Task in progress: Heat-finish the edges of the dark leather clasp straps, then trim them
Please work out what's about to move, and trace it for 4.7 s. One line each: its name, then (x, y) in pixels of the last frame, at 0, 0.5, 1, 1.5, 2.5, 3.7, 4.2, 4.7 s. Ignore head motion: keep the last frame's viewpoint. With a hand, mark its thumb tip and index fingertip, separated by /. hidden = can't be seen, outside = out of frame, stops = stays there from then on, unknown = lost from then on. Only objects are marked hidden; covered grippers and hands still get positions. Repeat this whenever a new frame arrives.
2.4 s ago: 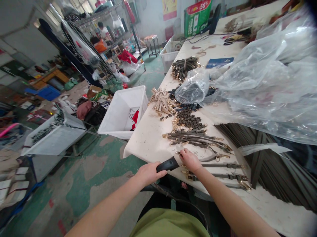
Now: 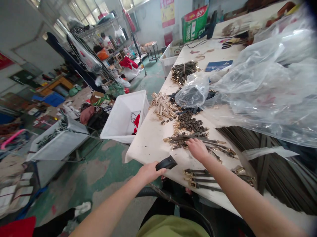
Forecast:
black handheld heat tool: (166, 164) (166, 165) (165, 168) (163, 172) (163, 173) (169, 164) (177, 163) (169, 166)
dark leather clasp strap: (201, 147) (199, 156) (201, 157) (199, 157) (199, 158) (202, 158) (205, 157) (206, 157)
left hand: (165, 170)/(160, 167) (166, 172)/(160, 169) (164, 175)/(159, 171) (162, 180)/(158, 174) (162, 181)/(158, 174) (169, 171)/(162, 167) (182, 170)/(174, 163) (167, 173)/(162, 168)
right hand: (190, 146)/(188, 145) (189, 162)/(189, 159) (183, 166)/(179, 162) (181, 166)/(178, 163) (176, 162)/(177, 162) (187, 162)/(186, 161) (193, 162)/(189, 159) (190, 160)/(189, 160)

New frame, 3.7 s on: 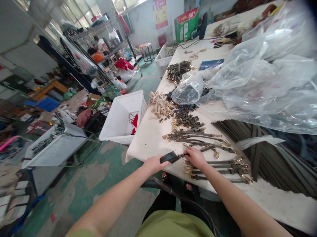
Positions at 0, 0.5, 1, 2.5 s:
black handheld heat tool: (168, 158) (176, 156) (169, 160) (175, 155)
left hand: (169, 164)/(163, 161) (181, 162)/(174, 157) (168, 165)/(163, 162) (177, 160)/(169, 157)
right hand: (186, 155)/(185, 154) (191, 155)/(188, 153) (189, 153)/(187, 153) (193, 158)/(189, 157)

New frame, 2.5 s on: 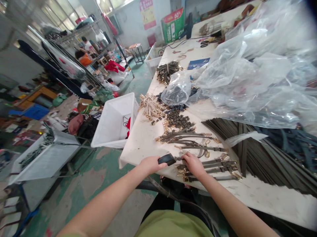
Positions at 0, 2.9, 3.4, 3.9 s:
black handheld heat tool: (166, 160) hidden hidden (160, 166)
right hand: (185, 160)/(182, 159) (206, 162)/(198, 160) (207, 161)/(195, 158) (198, 157)/(192, 151)

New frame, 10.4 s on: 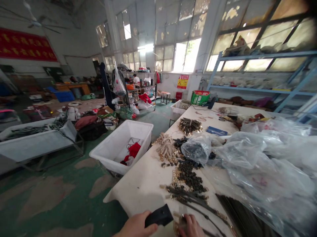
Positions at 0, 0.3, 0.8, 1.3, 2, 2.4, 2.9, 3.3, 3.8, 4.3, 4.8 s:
black handheld heat tool: (159, 217) (166, 217) (195, 222) (195, 220) (194, 223) (194, 225) (175, 213) (186, 212) (196, 213) (192, 211) (188, 206)
dark leather clasp strap: (198, 227) (209, 231) (221, 236) (223, 235) outside outside hidden hidden hidden hidden hidden
dark leather clasp strap: (203, 214) (203, 214) (203, 214) (203, 214) (203, 214) (203, 214) (207, 213) (211, 221) (213, 220) (214, 218) (215, 221)
left hand: (156, 225)/(154, 219) (165, 226)/(158, 220) (192, 232)/(184, 220) (196, 229)/(187, 217) unknown
right hand: (182, 225)/(182, 216) (194, 229)/(194, 220) (201, 224)/(198, 221) (203, 223)/(200, 221) (203, 234)/(201, 232) (204, 235)/(201, 231) (195, 207)/(194, 206) (197, 213)/(196, 213) (201, 214)/(198, 212) (201, 213)/(198, 211) (198, 211)/(198, 212)

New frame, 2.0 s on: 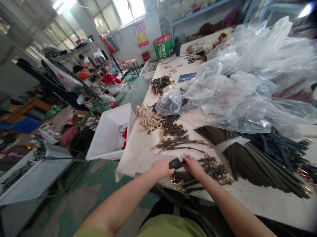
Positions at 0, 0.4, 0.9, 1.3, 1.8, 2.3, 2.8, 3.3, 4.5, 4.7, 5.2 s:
black handheld heat tool: (173, 162) (173, 164) (159, 164) (166, 159) (173, 155) (171, 156) (167, 155) (159, 165) (160, 159) (164, 162) (165, 160)
dark leather clasp strap: (189, 148) (189, 148) (190, 149) (194, 153) (195, 151) (195, 150) (196, 151) (194, 157) (195, 157) (195, 158) (197, 158)
right hand: (185, 164)/(184, 164) (185, 164)/(184, 163) (177, 151)/(176, 151) (179, 154)/(179, 154) (182, 153)/(180, 153) (182, 153)/(180, 152) (180, 152)/(181, 153) (180, 159)/(180, 159) (180, 158)/(180, 157) stops

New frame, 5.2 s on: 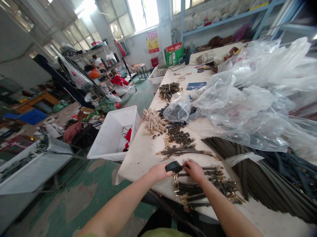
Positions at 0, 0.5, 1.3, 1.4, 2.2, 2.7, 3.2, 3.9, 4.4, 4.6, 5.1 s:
black handheld heat tool: (173, 167) (163, 172) (159, 176) (159, 175) (165, 171) (176, 169) (175, 168) (159, 171) (172, 167) (174, 164) (176, 165)
dark leather clasp strap: hidden hidden hidden hidden hidden hidden hidden (197, 155) (200, 162) (201, 161) (202, 161)
left hand: (172, 174)/(168, 170) (160, 180)/(159, 174) (156, 185)/(155, 178) (156, 184)/(155, 179) (165, 177)/(162, 173) (173, 177)/(169, 172) (177, 174)/(172, 169) (159, 179)/(155, 175) (172, 173)/(167, 169) (175, 171)/(170, 167) (176, 170)/(170, 165)
right hand: (185, 167)/(185, 166) (177, 167)/(178, 165) (173, 166)/(171, 162) (171, 168)/(171, 163) (182, 166)/(180, 165) (182, 166)/(181, 165) (184, 164)/(181, 164) (177, 158)/(178, 158) (185, 163)/(183, 162) stops

